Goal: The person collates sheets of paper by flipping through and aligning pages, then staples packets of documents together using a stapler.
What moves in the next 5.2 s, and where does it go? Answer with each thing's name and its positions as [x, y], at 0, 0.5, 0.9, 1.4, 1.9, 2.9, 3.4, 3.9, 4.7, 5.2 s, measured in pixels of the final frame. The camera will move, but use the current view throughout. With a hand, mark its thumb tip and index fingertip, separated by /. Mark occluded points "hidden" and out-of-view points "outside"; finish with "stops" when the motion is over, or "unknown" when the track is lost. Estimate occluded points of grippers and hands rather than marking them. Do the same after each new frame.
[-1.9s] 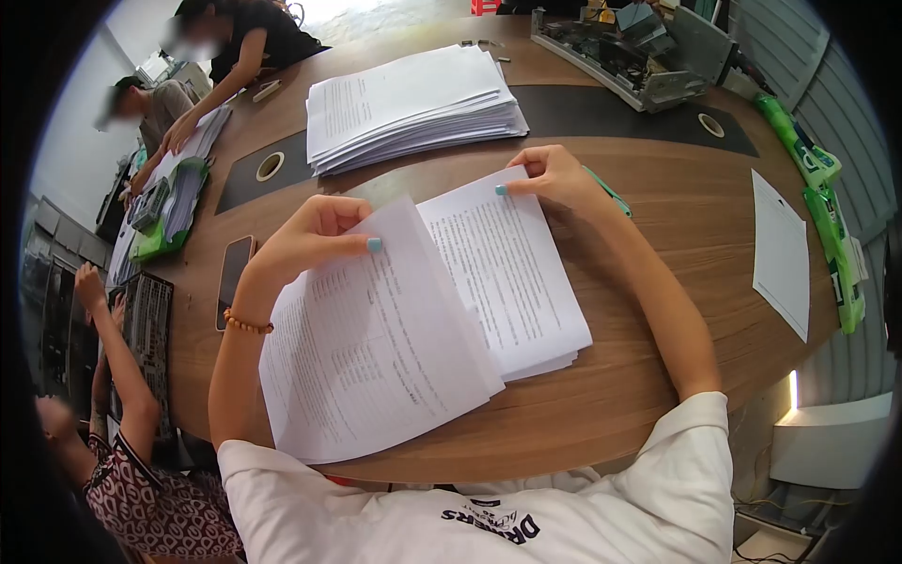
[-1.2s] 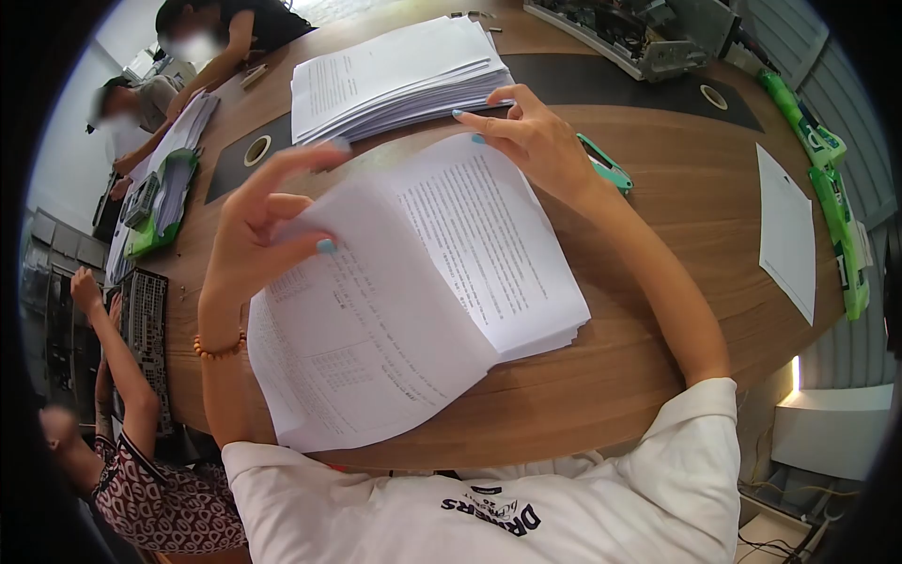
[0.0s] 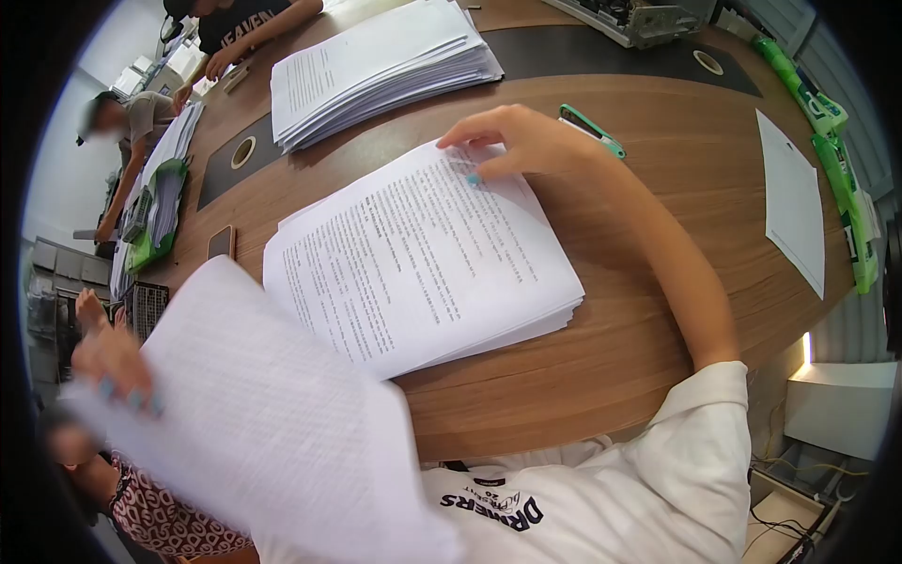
packet of printed white sheets: [254, 409] [257, 340] [322, 324] [327, 331] [330, 345] [378, 298] [190, 421] [346, 268] [209, 152] [241, 67]
left hand: [141, 345]/[142, 323] [141, 264]/[136, 222] [244, 234]/[252, 180] [280, 233]/[298, 163] [284, 238]/[292, 209] [331, 193]/[337, 175] [92, 349]/[80, 323] [241, 183]/[250, 150] [75, 162]/[82, 144] [184, 172]/[159, 140]
right hand: [472, 173]/[449, 150] [475, 121]/[477, 115] [479, 130]/[481, 120] [483, 112]/[482, 108] [476, 108]/[479, 108] [419, 113]/[404, 80] [471, 142]/[472, 121] [448, 86]/[447, 80] [328, 172]/[326, 57] [354, 29]/[359, 13]

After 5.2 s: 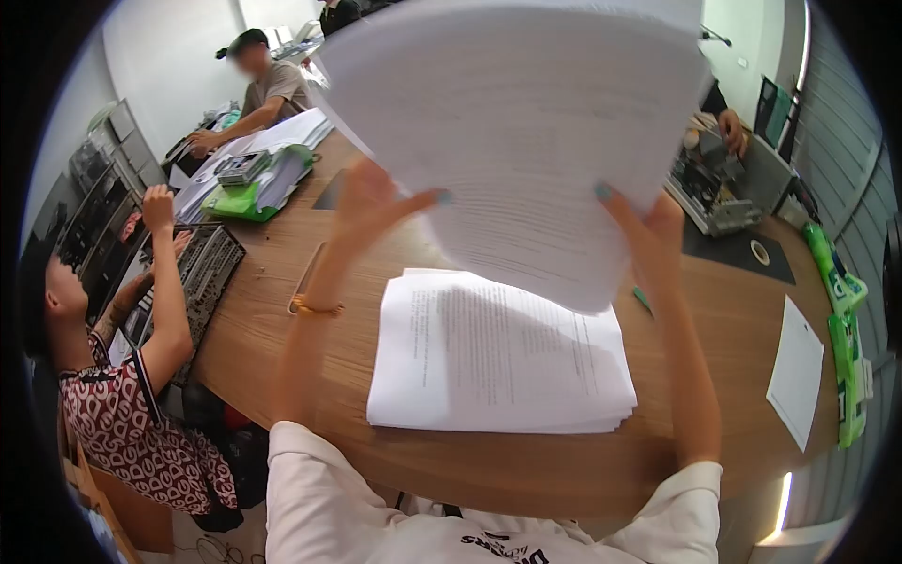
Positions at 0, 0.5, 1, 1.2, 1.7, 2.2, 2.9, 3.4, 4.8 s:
packet of printed white sheets: [514, 155] [560, 178] [531, 162] [549, 187] [541, 175] [538, 188] [542, 180] [541, 172] [484, 344]
left hand: [406, 185]/[394, 142] [474, 221]/[485, 196] [473, 223]/[482, 212] [482, 247]/[489, 228] [462, 222]/[478, 213] [484, 241]/[491, 226] [485, 238]/[493, 227] [484, 239]/[490, 229] [468, 263]/[477, 252]
right hand: [604, 192]/[602, 178] [621, 252]/[638, 219] [598, 246]/[605, 226] [592, 274]/[595, 249] [599, 257]/[597, 237] [598, 254]/[599, 241] [580, 269]/[582, 252] [574, 276]/[578, 258] [558, 290]/[548, 287]

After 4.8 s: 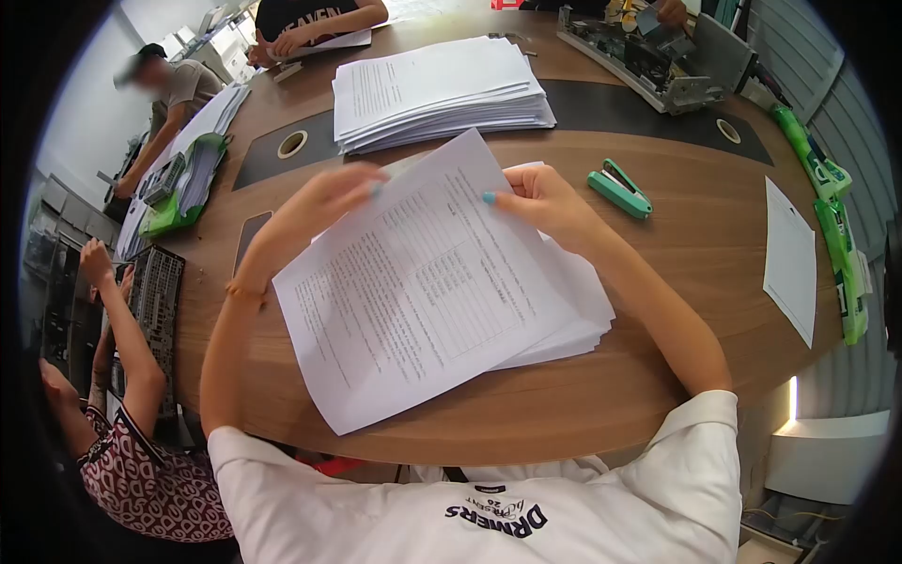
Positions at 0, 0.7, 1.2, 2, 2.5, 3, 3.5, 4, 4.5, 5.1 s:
packet of printed white sheets: [416, 282] [432, 298] [442, 305] [445, 302] [442, 303] [451, 308] [456, 297] stops
green stapler: [620, 190] [620, 190] [521, 171] [499, 172] [501, 168] [535, 171] [600, 182] [598, 186] stops
left hand: [375, 196]/[385, 181] [471, 178]/[474, 178] [469, 181]/[474, 173] [472, 180]/[474, 171] [479, 192]/[485, 172] [488, 190]/[491, 166] [475, 176]/[477, 167] [473, 172]/[475, 164] stops
right hand: [487, 200]/[476, 198] [578, 166]/[595, 145] [546, 189]/[539, 158] [526, 191]/[519, 168] [525, 183]/[522, 166] [527, 191]/[526, 173] [589, 200]/[603, 174] [571, 196]/[580, 163] unknown

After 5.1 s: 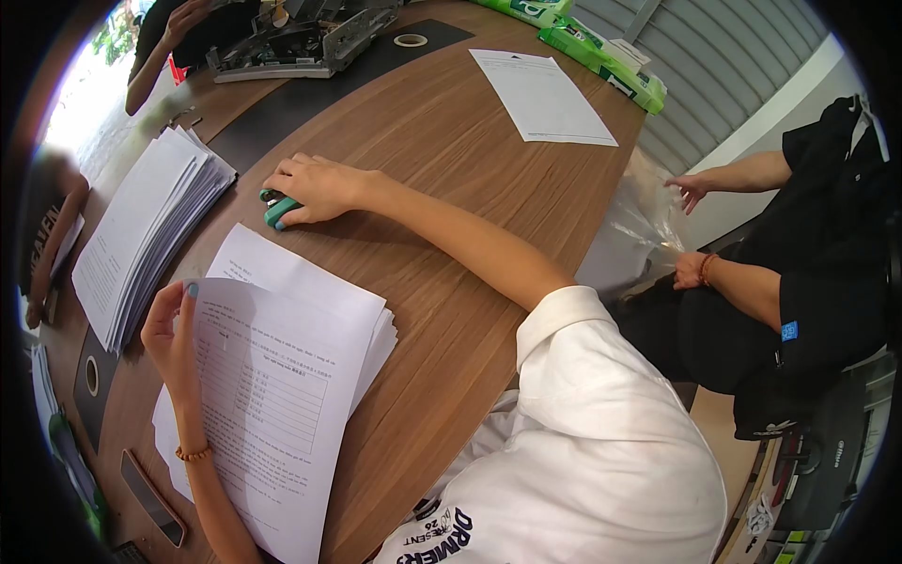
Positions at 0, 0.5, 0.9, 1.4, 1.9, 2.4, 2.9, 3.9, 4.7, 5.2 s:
packet of printed white sheets: [265, 402] [268, 400] [249, 397] [185, 346] [201, 184] [127, 225] [136, 223] stops
packet of printed white sheets: [296, 272] [296, 272] [296, 272] [296, 272] [296, 272] [296, 272] [296, 272] [251, 381] [244, 376] [243, 393]
left hand: [187, 296]/[186, 282] [186, 294]/[184, 284] [148, 295]/[146, 283] [57, 336]/[60, 327] [94, 372]/[98, 360] [103, 371]/[106, 360] [105, 339]/[109, 330] [215, 331]/[190, 313] [197, 331]/[187, 317] [230, 348]/[216, 352]
right hand: [281, 228]/[269, 191] [269, 217]/[254, 175] [233, 315]/[231, 300] [172, 356]/[143, 278] [184, 128]/[182, 112] [129, 279]/[112, 268] [212, 220]/[195, 215] [276, 276]/[260, 250] [266, 269]/[261, 266] [273, 286]/[256, 244]

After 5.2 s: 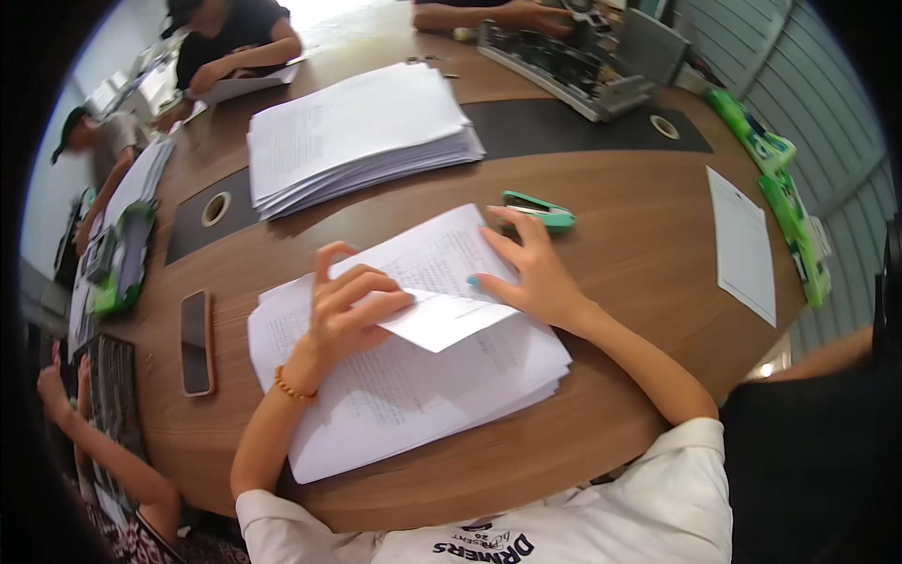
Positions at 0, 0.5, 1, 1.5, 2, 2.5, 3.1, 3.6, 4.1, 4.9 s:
packet of printed white sheets: [402, 352] [237, 399] [388, 370] [266, 376] [113, 449] [373, 394] [155, 450] [356, 409] [313, 372] [357, 438]
left hand: [412, 306]/[400, 302] [134, 316]/[136, 313] [400, 295]/[406, 274] [225, 325]/[224, 285] [103, 377]/[96, 326] [374, 284]/[383, 263] unknown
right hand: [485, 283]/[489, 236] [484, 282]/[489, 234] [493, 279]/[483, 237] [500, 281]/[494, 225] [488, 287]/[486, 243] [496, 281]/[484, 232] [477, 292]/[479, 245] [484, 309]/[478, 241] [491, 276]/[472, 247] [501, 323]/[471, 281]

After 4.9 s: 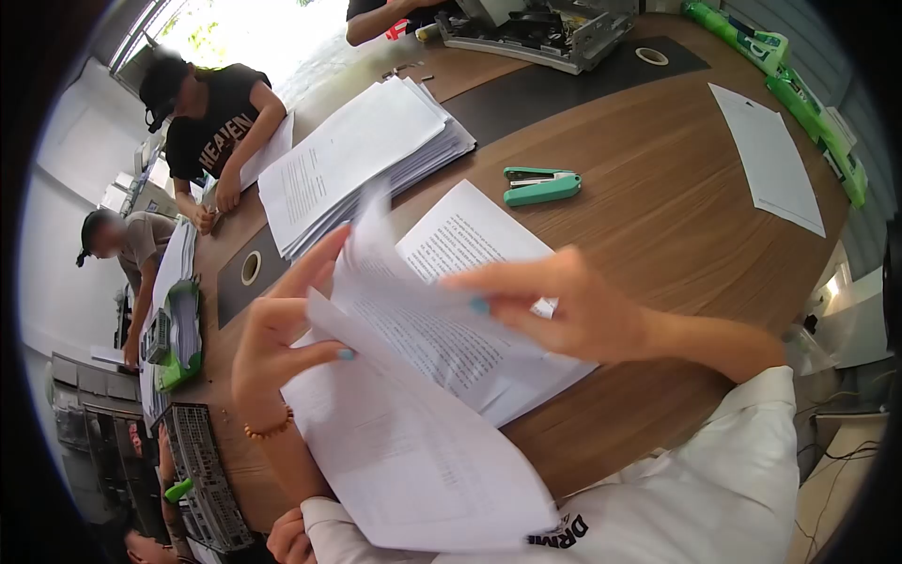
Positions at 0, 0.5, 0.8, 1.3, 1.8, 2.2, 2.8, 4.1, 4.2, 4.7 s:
packet of printed white sheets: [416, 444] [323, 425] [184, 341] [193, 416] [247, 456] [412, 430] [390, 391] [334, 430] [333, 400] [337, 411]
left hand: [354, 340]/[347, 325] [271, 367]/[269, 334] [114, 428]/[95, 393] [122, 422]/[115, 389] [149, 432]/[139, 392] [404, 350]/[403, 330] [344, 328]/[341, 303] [160, 420]/[151, 383] [182, 384]/[181, 342] [277, 370]/[259, 353]
right hand: [496, 307]/[454, 274] [502, 279]/[453, 277] [504, 252]/[483, 213] [501, 241]/[482, 212] [485, 236]/[476, 207] [474, 217]/[473, 210] [461, 275]/[458, 271] [478, 232]/[459, 206] [474, 226]/[452, 193] [319, 355]/[270, 367]

